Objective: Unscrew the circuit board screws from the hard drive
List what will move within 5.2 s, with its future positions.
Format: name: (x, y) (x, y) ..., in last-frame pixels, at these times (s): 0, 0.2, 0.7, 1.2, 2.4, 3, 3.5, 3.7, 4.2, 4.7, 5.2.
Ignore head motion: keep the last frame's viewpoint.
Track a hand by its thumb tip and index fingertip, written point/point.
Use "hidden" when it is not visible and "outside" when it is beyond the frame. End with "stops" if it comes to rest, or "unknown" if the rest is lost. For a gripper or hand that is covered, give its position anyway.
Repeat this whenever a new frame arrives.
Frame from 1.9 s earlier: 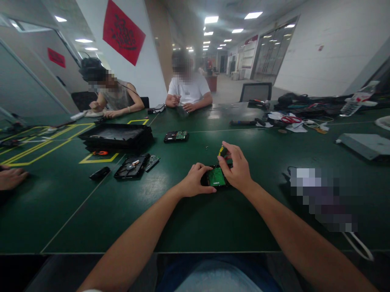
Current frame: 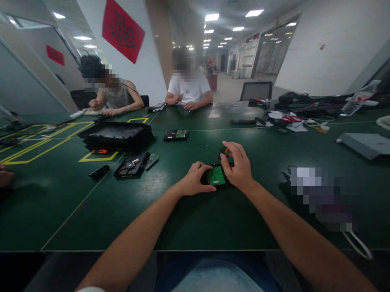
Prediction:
right hand: (224, 156)/(223, 143) (222, 156)/(225, 145) (221, 156)/(223, 148) (223, 156)/(222, 144) (224, 156)/(223, 142) (225, 156)/(224, 142) (223, 155)/(224, 143) (224, 156)/(223, 142) (223, 155)/(225, 142) (223, 154)/(224, 145) (221, 142)/(219, 143)

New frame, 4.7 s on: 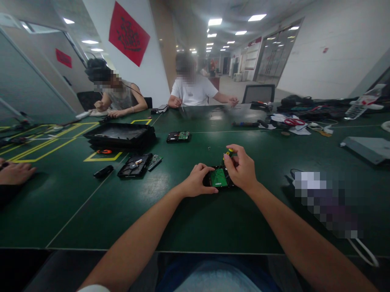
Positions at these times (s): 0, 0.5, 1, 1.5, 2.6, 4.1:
black and yellow screwdriver: (229, 154) (222, 154) (221, 155) (221, 156) (222, 155) (222, 159)
right hand: (225, 156)/(227, 147) (224, 144)/(221, 145) (222, 144)/(217, 153) (222, 141)/(218, 154) (229, 136)/(220, 153) (225, 144)/(219, 152)

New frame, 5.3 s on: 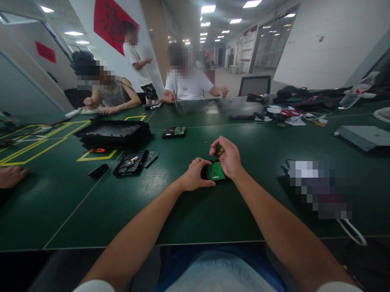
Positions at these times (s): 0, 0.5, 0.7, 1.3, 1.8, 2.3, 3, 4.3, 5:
right hand: (221, 137)/(215, 146) (224, 135)/(216, 149) (229, 133)/(217, 151) (218, 139)/(216, 149) (222, 138)/(212, 145) stops

